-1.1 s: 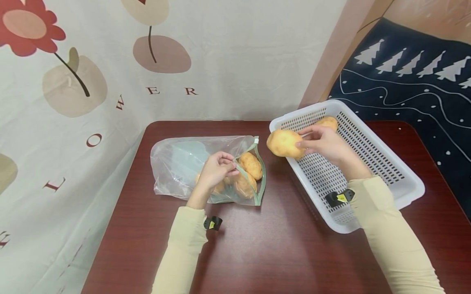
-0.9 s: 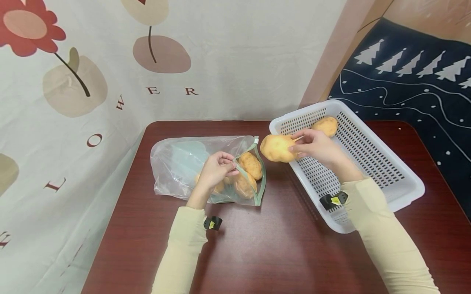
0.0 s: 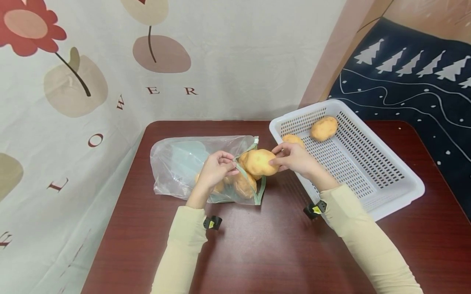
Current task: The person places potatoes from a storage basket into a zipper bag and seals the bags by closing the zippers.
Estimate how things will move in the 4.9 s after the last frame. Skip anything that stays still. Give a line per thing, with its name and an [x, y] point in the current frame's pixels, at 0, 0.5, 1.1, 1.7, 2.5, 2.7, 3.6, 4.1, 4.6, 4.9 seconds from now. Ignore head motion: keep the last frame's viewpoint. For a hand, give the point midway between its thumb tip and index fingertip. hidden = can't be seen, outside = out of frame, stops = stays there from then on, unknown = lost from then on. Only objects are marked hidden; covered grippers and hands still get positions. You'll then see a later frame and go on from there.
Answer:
large yellow potato: [261, 163] [256, 163] [251, 162] [247, 163] [241, 162] [240, 162] hidden hidden hidden hidden
right hand: [265, 159] [259, 159] [254, 159] [247, 160] [239, 166] [241, 165] [257, 147] [274, 136] [291, 134] [298, 136]

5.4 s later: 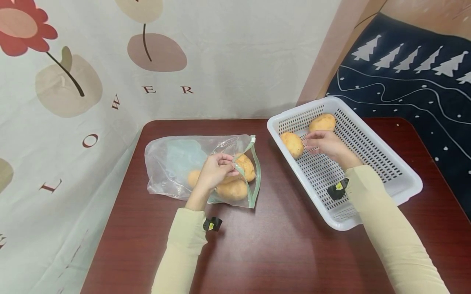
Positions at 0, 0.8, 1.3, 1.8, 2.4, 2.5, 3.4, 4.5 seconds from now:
oval yellow potato: [291, 145] [291, 145] [291, 144] [292, 145] [293, 145] [293, 144] [295, 137] [290, 131]
right hand: [300, 140] [295, 145] [294, 145] [294, 145] [296, 144] [296, 144] [301, 136] [297, 130]

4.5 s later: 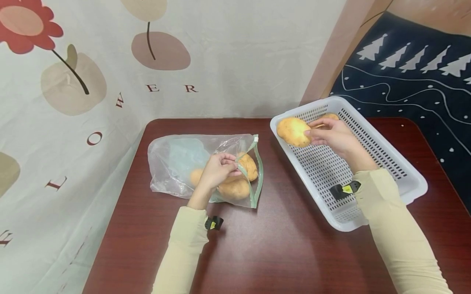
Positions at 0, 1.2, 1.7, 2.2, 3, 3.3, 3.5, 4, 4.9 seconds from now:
oval yellow potato: [294, 131] [272, 149] [265, 157] [261, 161] [259, 160] [258, 159] [258, 159] [257, 158] [254, 162]
right hand: [301, 130] [278, 145] [270, 154] [266, 157] [263, 157] [261, 158] [260, 159] [260, 157] [254, 160]

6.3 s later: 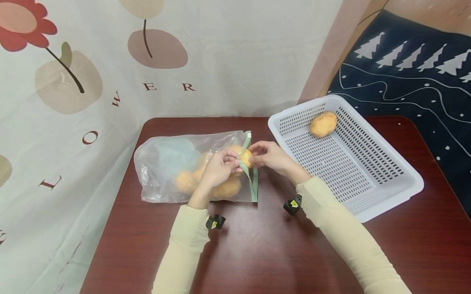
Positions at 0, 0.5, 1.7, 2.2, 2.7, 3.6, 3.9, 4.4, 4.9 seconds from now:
oval yellow potato: [243, 158] [233, 156] [224, 155] stops
right hand: [242, 156] [241, 157] [250, 150] [258, 141] [272, 131] [304, 121] [314, 121] [324, 125] [328, 122]

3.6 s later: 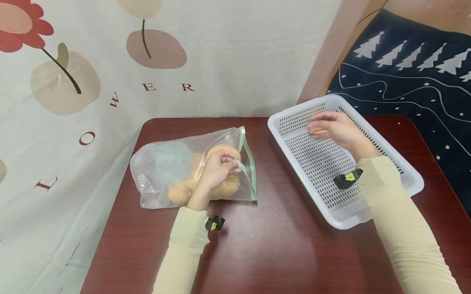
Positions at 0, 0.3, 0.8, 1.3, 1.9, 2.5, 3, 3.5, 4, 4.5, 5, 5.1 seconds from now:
right hand: [304, 121] [314, 121] [323, 125] [328, 122] [329, 120] [327, 124] [337, 123] [332, 128] [329, 131] stops

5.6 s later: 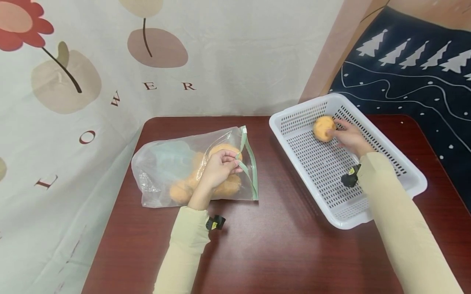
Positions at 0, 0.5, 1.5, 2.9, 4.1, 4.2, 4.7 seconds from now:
yellow potato with brown spots: [325, 129] [320, 134] [317, 135] [317, 140] [322, 118] [320, 117] [305, 117]
right hand: [326, 124] [322, 130] [320, 130] [319, 134] [326, 110] [325, 108] [307, 109]

